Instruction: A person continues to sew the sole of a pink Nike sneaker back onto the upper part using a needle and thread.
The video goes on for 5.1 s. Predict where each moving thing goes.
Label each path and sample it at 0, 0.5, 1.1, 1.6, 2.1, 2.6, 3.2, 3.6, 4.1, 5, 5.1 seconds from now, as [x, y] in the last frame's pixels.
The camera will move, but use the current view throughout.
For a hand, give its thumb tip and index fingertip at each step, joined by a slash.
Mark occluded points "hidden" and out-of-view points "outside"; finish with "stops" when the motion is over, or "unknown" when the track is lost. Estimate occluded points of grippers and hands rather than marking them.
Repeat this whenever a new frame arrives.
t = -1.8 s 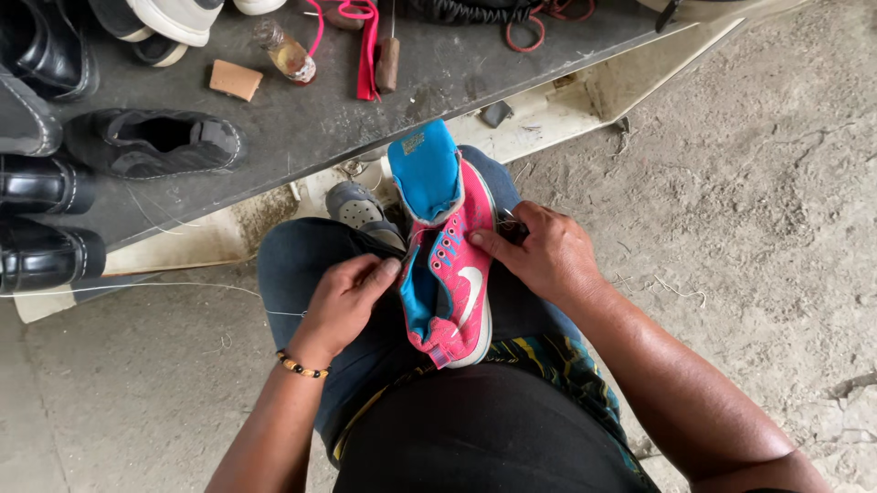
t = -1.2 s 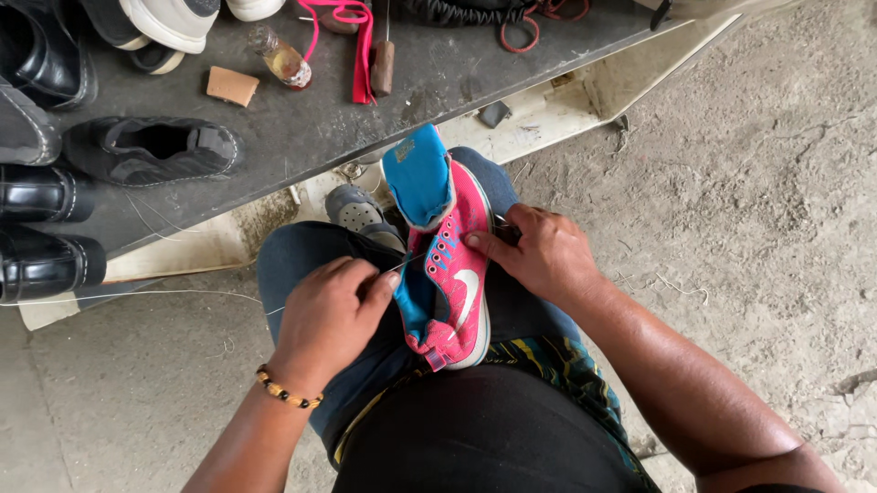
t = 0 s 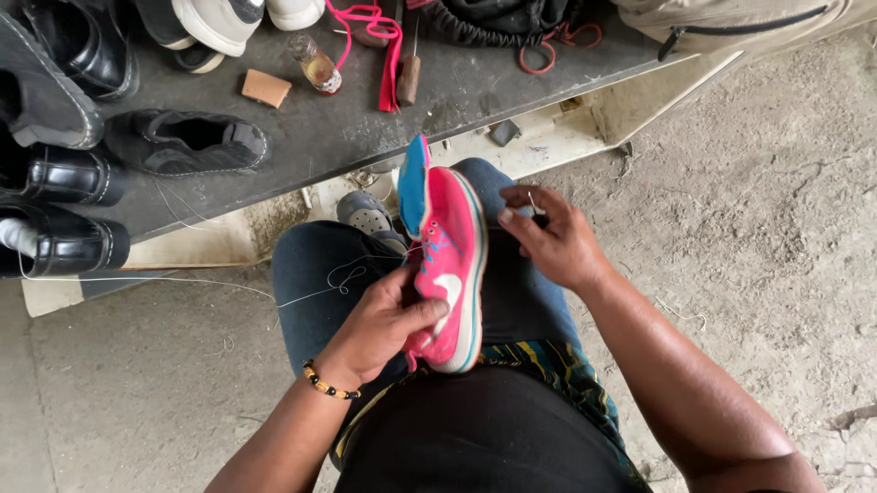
pink Nike sneaker: [449, 263] [478, 257] [477, 261] [472, 259] [471, 256] [480, 257] [476, 257] [473, 257] [475, 254] stops
dark-handled stitching awl: [537, 215] [560, 212] [588, 207] [550, 258] [543, 256] [524, 249] [536, 249] [525, 244] [527, 248] [537, 239] [537, 241]
white sewing thread: [333, 285] [333, 285] [333, 285] [333, 285] [333, 285] [333, 285] [333, 285] [333, 285] [333, 285] [310, 286] [329, 281]
left hand: [449, 308]/[447, 284] [496, 310]/[505, 273] [497, 292]/[490, 272] [482, 288]/[481, 264] [483, 293]/[481, 265] [486, 297]/[485, 283] [477, 293]/[477, 268] [472, 295]/[473, 272] [487, 295]/[485, 270] [404, 261]/[401, 231] [419, 255]/[418, 228]
right hand: [500, 217]/[503, 203] [489, 178]/[474, 180] [576, 223]/[563, 217] [541, 272]/[527, 246] [539, 268]/[519, 247] [540, 263]/[526, 259] [552, 261]/[531, 252] [541, 260]/[524, 248] [522, 255]/[540, 256] [538, 259]/[539, 235] [540, 261]/[539, 239]

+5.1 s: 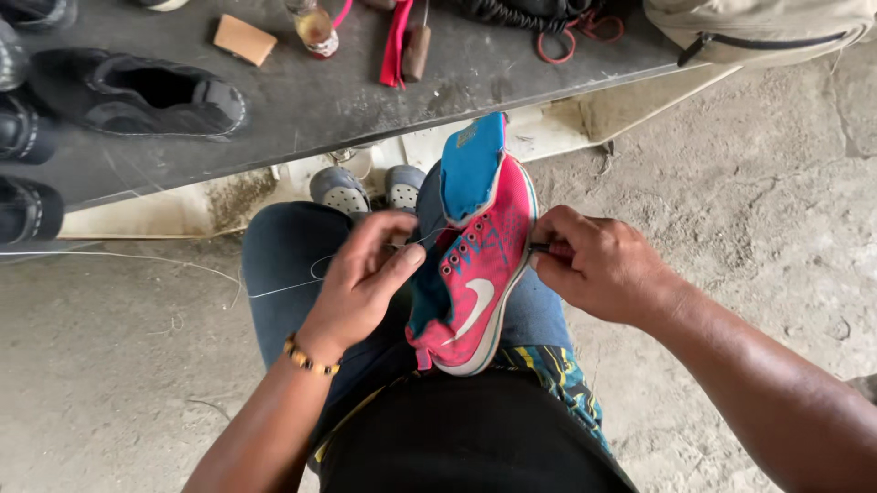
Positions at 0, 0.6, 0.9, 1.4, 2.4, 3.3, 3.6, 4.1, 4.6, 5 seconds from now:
dark-handled stitching awl: [540, 248] [531, 240] [531, 243] [527, 254] [577, 230] [529, 247] [551, 243] [555, 246] [557, 239] [559, 233]
white sewing thread: [312, 279] [306, 282] [346, 267] [295, 298] [327, 289] [326, 275] [316, 294] [336, 284] [366, 287] [379, 299]
left hand: [419, 260]/[417, 228] [424, 241]/[436, 231] [345, 294]/[344, 281] [416, 310]/[429, 297] [450, 288]/[468, 272] [317, 299]/[323, 257] [427, 290]/[421, 245] [443, 289]/[427, 231] [455, 284]/[428, 223] [377, 312]/[361, 340]
right hand: [542, 269]/[543, 246] [531, 265]/[534, 244] [530, 265]/[533, 244] [514, 271]/[532, 253] [523, 260]/[581, 235] [505, 268]/[521, 249] [540, 256]/[537, 240] [549, 263]/[543, 246] outside [538, 244]/[527, 233]

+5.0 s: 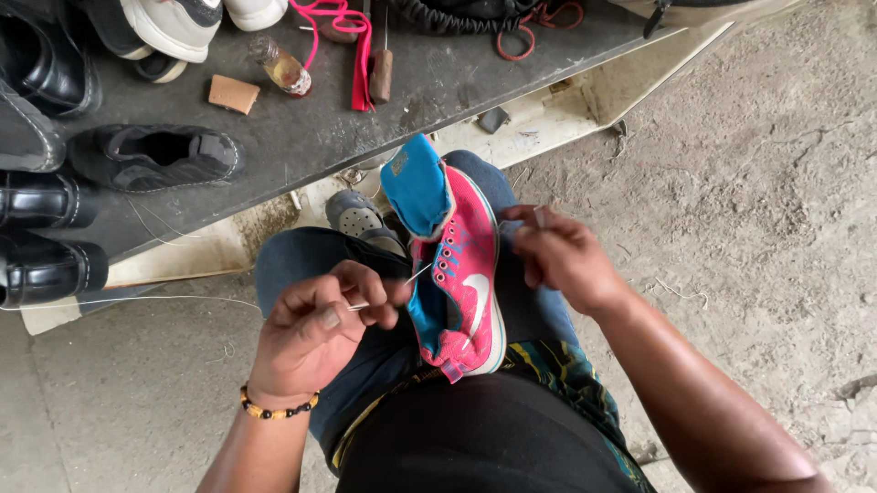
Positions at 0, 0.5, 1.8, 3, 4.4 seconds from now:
pink Nike sneaker: [456, 267] [452, 267] [479, 259] [455, 265] [473, 256]
dark-handled stitching awl: [539, 223] [510, 236] [538, 169] [538, 254] [510, 248]
white sewing thread: [359, 307] [282, 313] [322, 287] stops
left hand: [344, 318]/[337, 345] [406, 296]/[386, 271] [456, 341]/[458, 320] [494, 288]/[476, 248] [499, 285]/[482, 282]
right hand: [518, 237]/[508, 227] [476, 257]/[513, 250] [506, 181]/[502, 153] [534, 280]/[524, 245] [521, 259]/[526, 268]

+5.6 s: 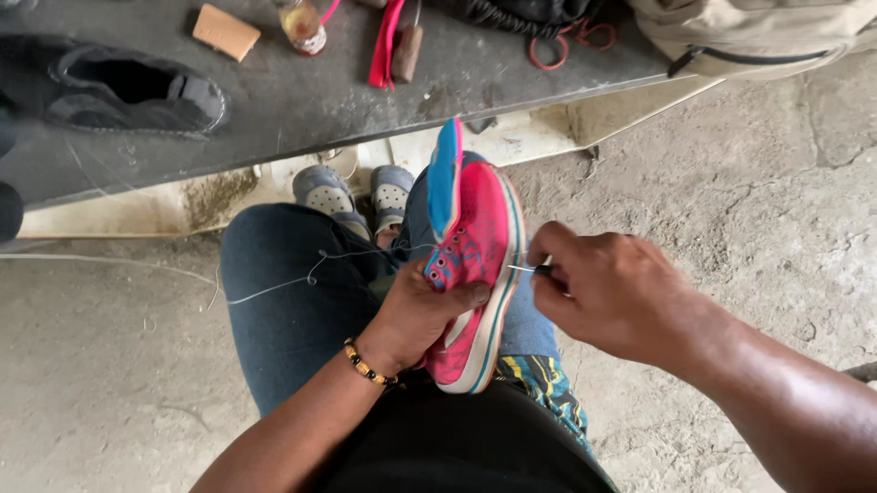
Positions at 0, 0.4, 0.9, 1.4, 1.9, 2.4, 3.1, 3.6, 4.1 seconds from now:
dark-handled stitching awl: [543, 271] [527, 264] [512, 264] [534, 253] [532, 246] [531, 248] [517, 255] [526, 256] [575, 247]
white sewing thread: [310, 278] [310, 278] [310, 278] [310, 278] [304, 276] [306, 275] [289, 343] [300, 325] [312, 317]
left hand: [490, 300]/[489, 287] [493, 298]/[481, 293] [487, 297]/[474, 292] [447, 307]/[438, 273] [404, 258]/[419, 257] [416, 274]/[414, 265] [437, 311]/[437, 331] [449, 301]/[471, 283] [450, 288]/[467, 275]
right hand: [542, 284]/[541, 266] [528, 279]/[532, 276] [519, 281]/[518, 267] [533, 270]/[535, 248] [523, 270]/[526, 248] [525, 270]/[528, 250] [512, 275]/[528, 257] [524, 276]/[529, 253] [582, 254]/[574, 256]

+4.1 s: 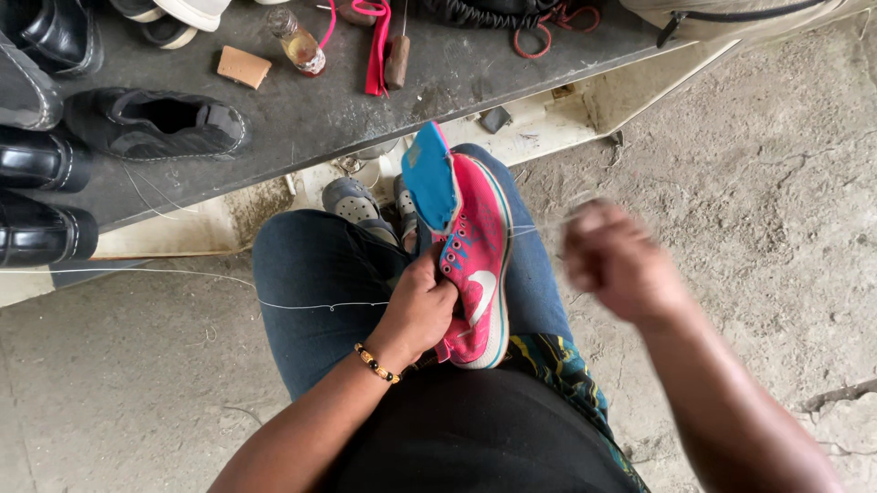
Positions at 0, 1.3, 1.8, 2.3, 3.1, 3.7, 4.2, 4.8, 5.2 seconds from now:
dark-handled stitching awl: [575, 226] [547, 239] [549, 247] [541, 244] [527, 240] [591, 230] [569, 226] [482, 152] [574, 236]
white sewing thread: [332, 307] [334, 282] [334, 280] [340, 277] [297, 294] [340, 267] [332, 281] stops
left hand: [455, 274]/[472, 261] [439, 286]/[428, 241] [441, 282]/[432, 245] [445, 284]/[433, 245] [419, 283]/[420, 253] [339, 273]/[337, 267] [482, 321]/[448, 302] [500, 289]/[489, 256] [488, 281]/[481, 266]
right hand: [583, 232]/[575, 235] [535, 252]/[533, 237] [535, 261]/[535, 246] [859, 242]/[858, 230] [492, 257]/[528, 250] [590, 220]/[575, 231] [537, 231]/[534, 220] [447, 168]/[459, 153] [564, 252]/[547, 225]

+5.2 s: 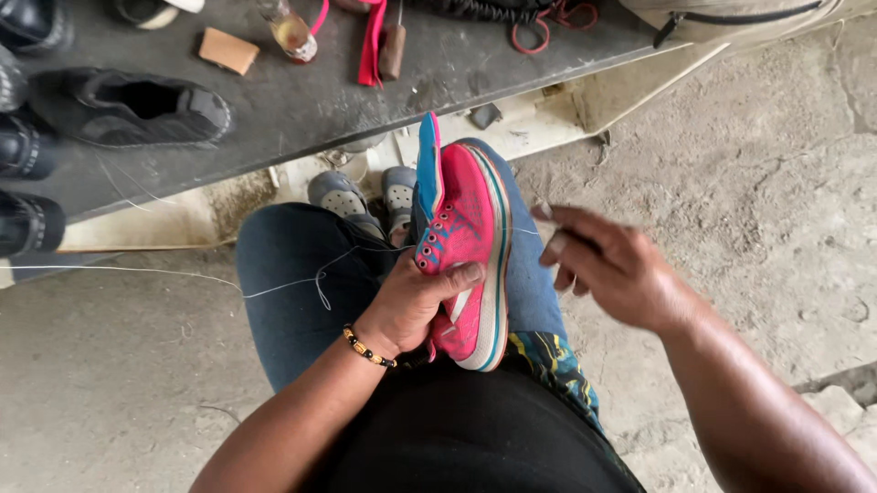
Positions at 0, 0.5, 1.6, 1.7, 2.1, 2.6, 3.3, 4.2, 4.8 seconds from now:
dark-handled stitching awl: [569, 236] [545, 259] [537, 238] [535, 234] [526, 234] [530, 241] [515, 239] [537, 236] [527, 234]
white sewing thread: [319, 279] [319, 279] [319, 279] [319, 279] [319, 279] [319, 279] [319, 279] [286, 282] [358, 235]
left hand: [481, 279]/[474, 264] [490, 279]/[483, 260] [488, 271]/[483, 269] [478, 264]/[476, 254] [475, 257]/[469, 247] [488, 283]/[478, 271] [488, 281]/[476, 271] [401, 250]/[403, 243] [360, 252]/[360, 234]
right hand: [560, 252]/[542, 224] [531, 271]/[514, 243] [529, 250]/[508, 242] [536, 255]/[514, 244] [539, 244]/[518, 239] [521, 255]/[532, 245] [515, 264]/[513, 243] [525, 253]/[528, 236] [518, 257]/[519, 234]

